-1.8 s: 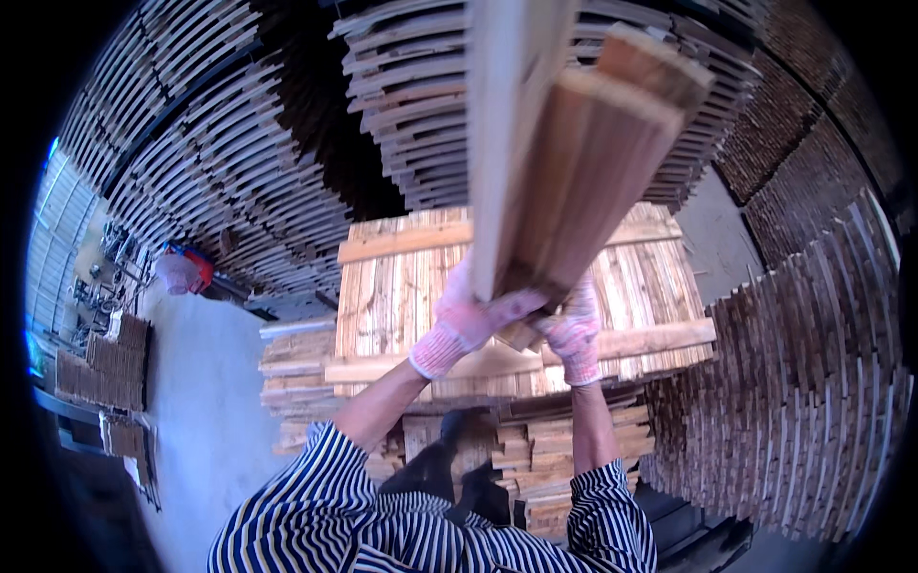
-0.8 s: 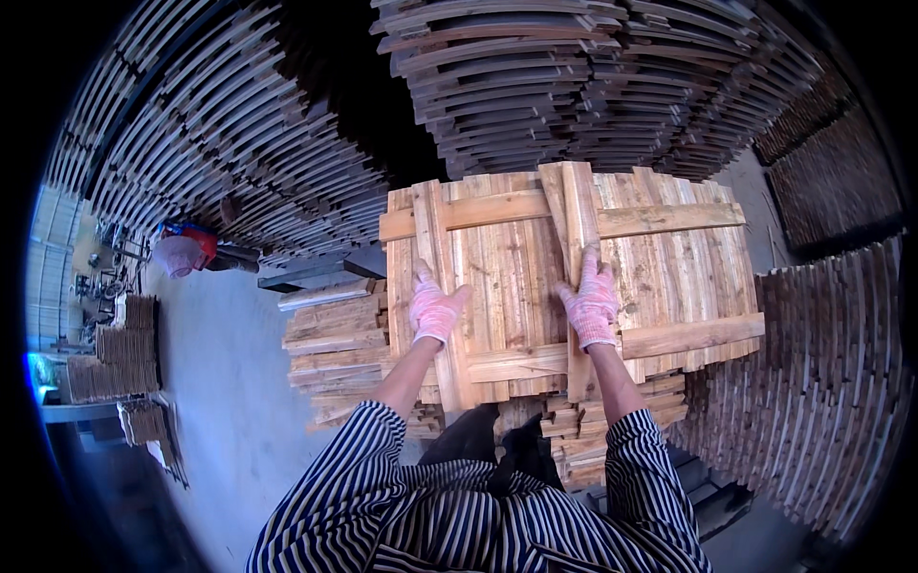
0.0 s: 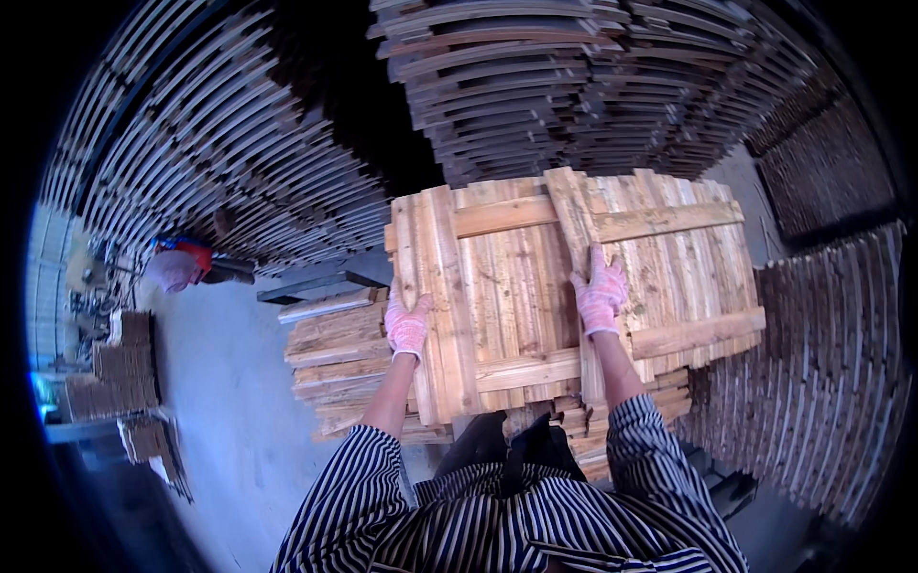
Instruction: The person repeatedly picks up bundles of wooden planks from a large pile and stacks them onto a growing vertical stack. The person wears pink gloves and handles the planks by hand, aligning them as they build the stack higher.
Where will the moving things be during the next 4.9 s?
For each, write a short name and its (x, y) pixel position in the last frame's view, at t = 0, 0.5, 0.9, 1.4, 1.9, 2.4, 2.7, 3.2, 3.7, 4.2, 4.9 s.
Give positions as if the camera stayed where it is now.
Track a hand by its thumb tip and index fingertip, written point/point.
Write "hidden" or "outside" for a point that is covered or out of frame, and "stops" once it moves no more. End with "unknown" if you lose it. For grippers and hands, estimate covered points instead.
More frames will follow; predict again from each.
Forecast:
bundle of wooden planks: (438, 301) (439, 304) (451, 301) (484, 302) stops
bundle of wooden planks: hidden hidden hidden hidden (631, 412) (633, 407) (635, 407) (638, 418) (631, 443) (627, 455) (639, 469)
left hand: (428, 296)/(394, 278) (416, 305)/(383, 287) (414, 299)/(382, 281) (414, 293)/(386, 267) (573, 435)/(561, 423) (583, 391)/(573, 398) (584, 419)/(575, 400) (597, 442)/(590, 430) (594, 440)/(597, 413) (591, 418)/(589, 397) (633, 479)/(615, 479)
right hand: (573, 275)/(596, 244) (474, 296)/(492, 270) (507, 278)/(523, 256) (457, 405)/(467, 397) (604, 436)/(615, 449) (620, 429)/(620, 437) (610, 408)/(609, 424) (631, 432)/(620, 426) (605, 463)/(600, 455) (599, 469)/(601, 465) (634, 474)/(618, 472)

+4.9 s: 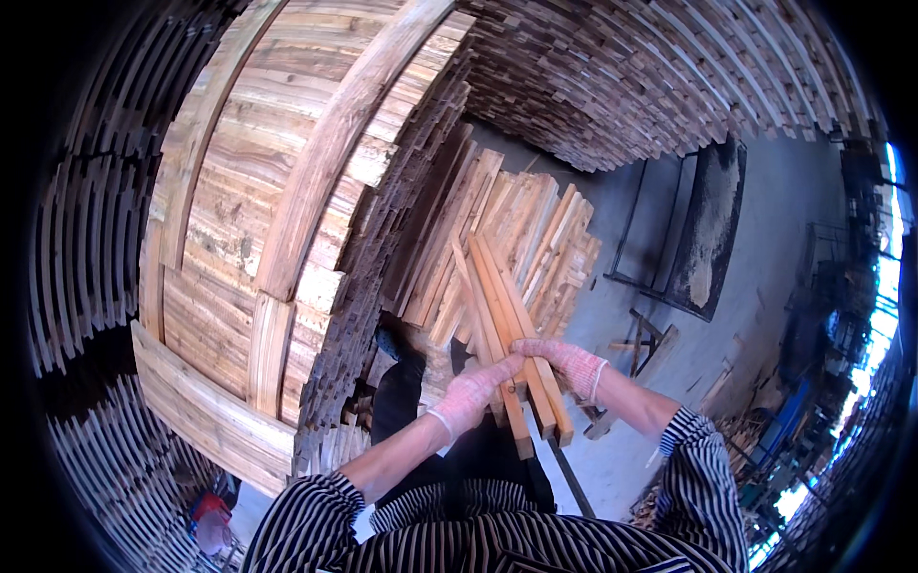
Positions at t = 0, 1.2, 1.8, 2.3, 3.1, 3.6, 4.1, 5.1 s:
bundle of wooden planks: (509, 337) (233, 378) (221, 412) (214, 400) (219, 422) (199, 370) (193, 339) (217, 297)
single wooden plank: hidden hidden hidden hidden hidden hidden (178, 238) (221, 207)
left hand: (516, 355)/(513, 357) (220, 400)/(235, 350) (199, 449)/(206, 417) (196, 432)/(208, 403) (191, 422)/(197, 400) (169, 379)/(181, 352) (159, 353)/(178, 314) (178, 412)/(200, 401)
right hand: (517, 342)/(509, 344) (279, 449)/(253, 319) (221, 305)/(192, 265) (199, 362)/(184, 321) (189, 413)/(174, 359) (197, 323)/(187, 274) (185, 286)/(183, 233) (230, 216)/(228, 185)

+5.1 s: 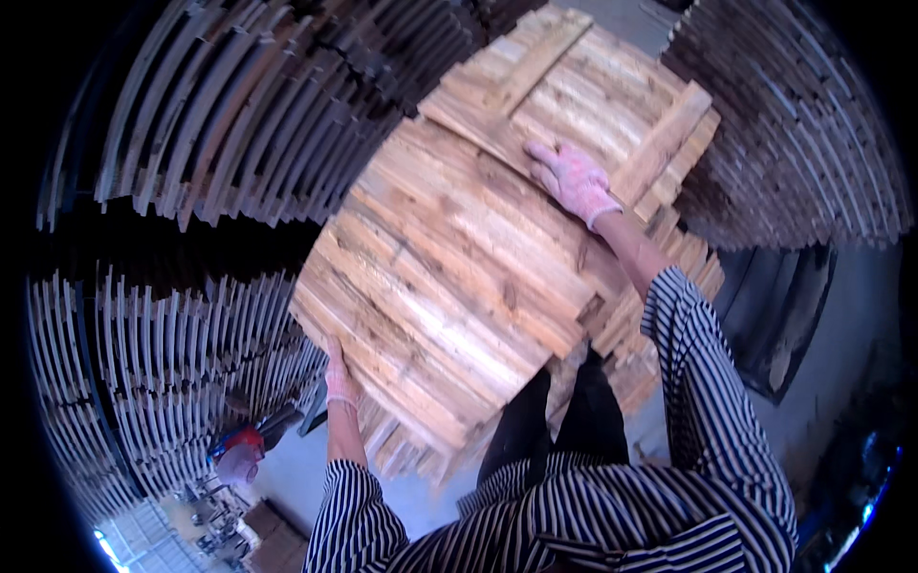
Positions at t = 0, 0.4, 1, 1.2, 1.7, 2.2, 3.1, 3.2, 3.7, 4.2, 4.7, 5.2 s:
single wooden plank: (524, 165) (538, 191) (626, 346) (566, 347) (630, 373) (779, 486) hidden hidden hidden hidden hidden hidden
bundle of wooden planks: hidden hidden hidden hidden hidden hidden (650, 293) (642, 289) (649, 284) (690, 305) (585, 263) (502, 261)
left hand: (334, 333)/(353, 334) (324, 337)/(343, 337) (323, 331)/(338, 328) (325, 324)/(341, 324) (447, 262)/(422, 237) (592, 258)/(598, 228) (595, 334)/(594, 343) (594, 333)/(594, 341) (602, 329)/(605, 340) (666, 379)/(640, 351) (586, 251)/(578, 241) (463, 227)/(491, 219)
right hand: (537, 175)/(534, 151) (519, 186)/(526, 149) (586, 369)/(591, 352) (540, 368)/(557, 338) (631, 361)/(615, 359) (773, 492)/(767, 496) (644, 331)/(649, 331) (637, 318)/(653, 321) (650, 296)/(648, 303) (681, 353)/(667, 337) (620, 304)/(623, 237) (512, 214)/(515, 174)

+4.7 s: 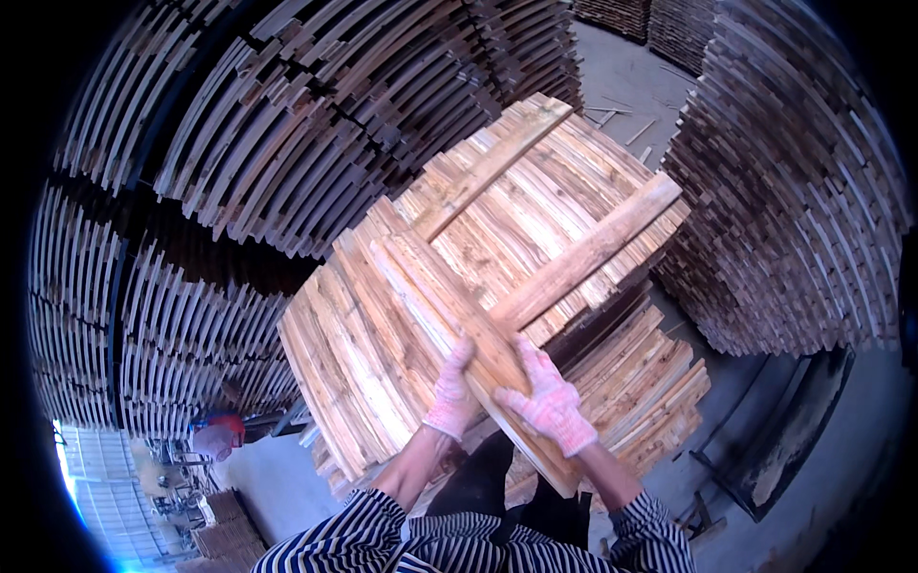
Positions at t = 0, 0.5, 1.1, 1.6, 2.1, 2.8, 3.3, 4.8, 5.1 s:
bundle of wooden planks: (470, 351) (415, 335) (427, 296) (479, 212) (494, 252) (494, 252) (494, 252) hidden hidden
bundle of wooden planks: hidden hidden hidden hidden hidden (585, 345) (582, 338) (475, 278) (542, 182)
left hand: (466, 341)/(484, 331) (387, 301)/(423, 298) (384, 266)/(432, 262) (474, 256)/(438, 220) (466, 253)/(437, 217) (548, 423)/(531, 388) (533, 395)/(525, 367) (425, 238)/(466, 240) (505, 223)/(472, 192)
right hand: (496, 394)/(526, 334) (429, 297)/(446, 263) (461, 262)/(478, 235) (486, 213)/(502, 180) (672, 265)/(662, 258) (568, 442)/(566, 440) (585, 412)/(588, 409) (476, 248)/(497, 212) (519, 185)/(535, 165)

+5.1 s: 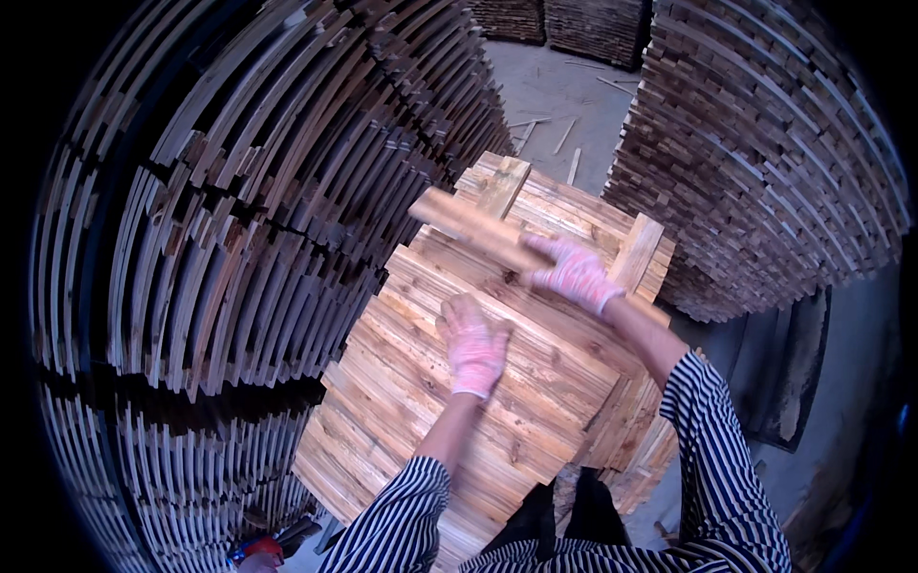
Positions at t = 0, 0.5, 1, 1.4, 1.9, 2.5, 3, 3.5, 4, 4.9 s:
bundle of wooden planks: (531, 258) (529, 284) (529, 284) (529, 284) (529, 284) (529, 284) (529, 284) hidden hidden hidden
bundle of wooden planks: hidden hidden (609, 392) (612, 393) (646, 411) (647, 441) (660, 437) (550, 342) (535, 326) (538, 271)
left hand: (510, 318)/(463, 291) (500, 333)/(475, 306) (560, 459)/(560, 469) (560, 433)/(557, 437) (603, 475)/(609, 479) (623, 529)/(619, 509) (637, 432)/(650, 411) (490, 331)/(516, 310) (478, 297)/(512, 282) (476, 261)/(496, 246)
right hand: (522, 283)/(526, 247) (669, 213)/(645, 205) (640, 449)/(624, 451) (611, 428)/(618, 426) (646, 425)/(633, 423) (650, 448)/(632, 447) (662, 498)/(660, 447) (576, 341)/(574, 284) (521, 336)/(526, 287) (512, 296)/(506, 251)

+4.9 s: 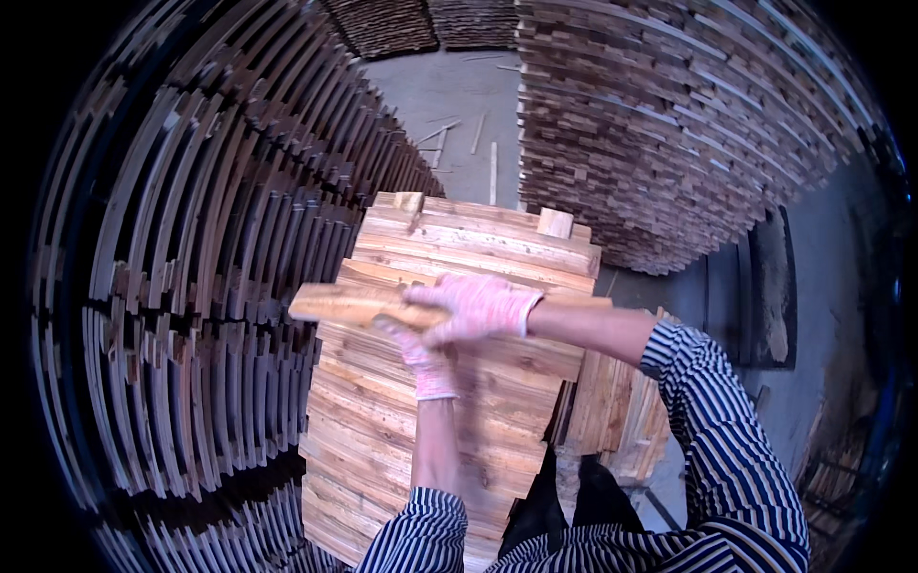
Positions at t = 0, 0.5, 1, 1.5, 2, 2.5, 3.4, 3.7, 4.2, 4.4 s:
bundle of wooden planks: (445, 308) (489, 226) (504, 220) (504, 220) (504, 220) (504, 220) hidden hidden hidden hidden
pair of wooden planks: hidden hidden hidden (572, 367) (606, 399) (628, 349) (580, 423) (579, 444) (521, 478) (426, 473)
left hand: (385, 314)/(405, 289) (483, 307)/(435, 283) (490, 254)/(454, 227) (506, 220)/(487, 197) (496, 231)/(475, 204) (498, 201)/(476, 176) (494, 411)/(469, 361) (475, 467)/(437, 440) (531, 483)/(493, 450) (417, 508)/(380, 487)
right hand: (420, 344)/(410, 296) (482, 218)/(468, 206) (652, 233)/(659, 224) (561, 382)/(577, 380) (614, 395)/(598, 390) (606, 379)/(632, 350) (563, 433)/(604, 406) (570, 438)/(607, 404) (572, 501)/(563, 451) (527, 445)/(497, 387)

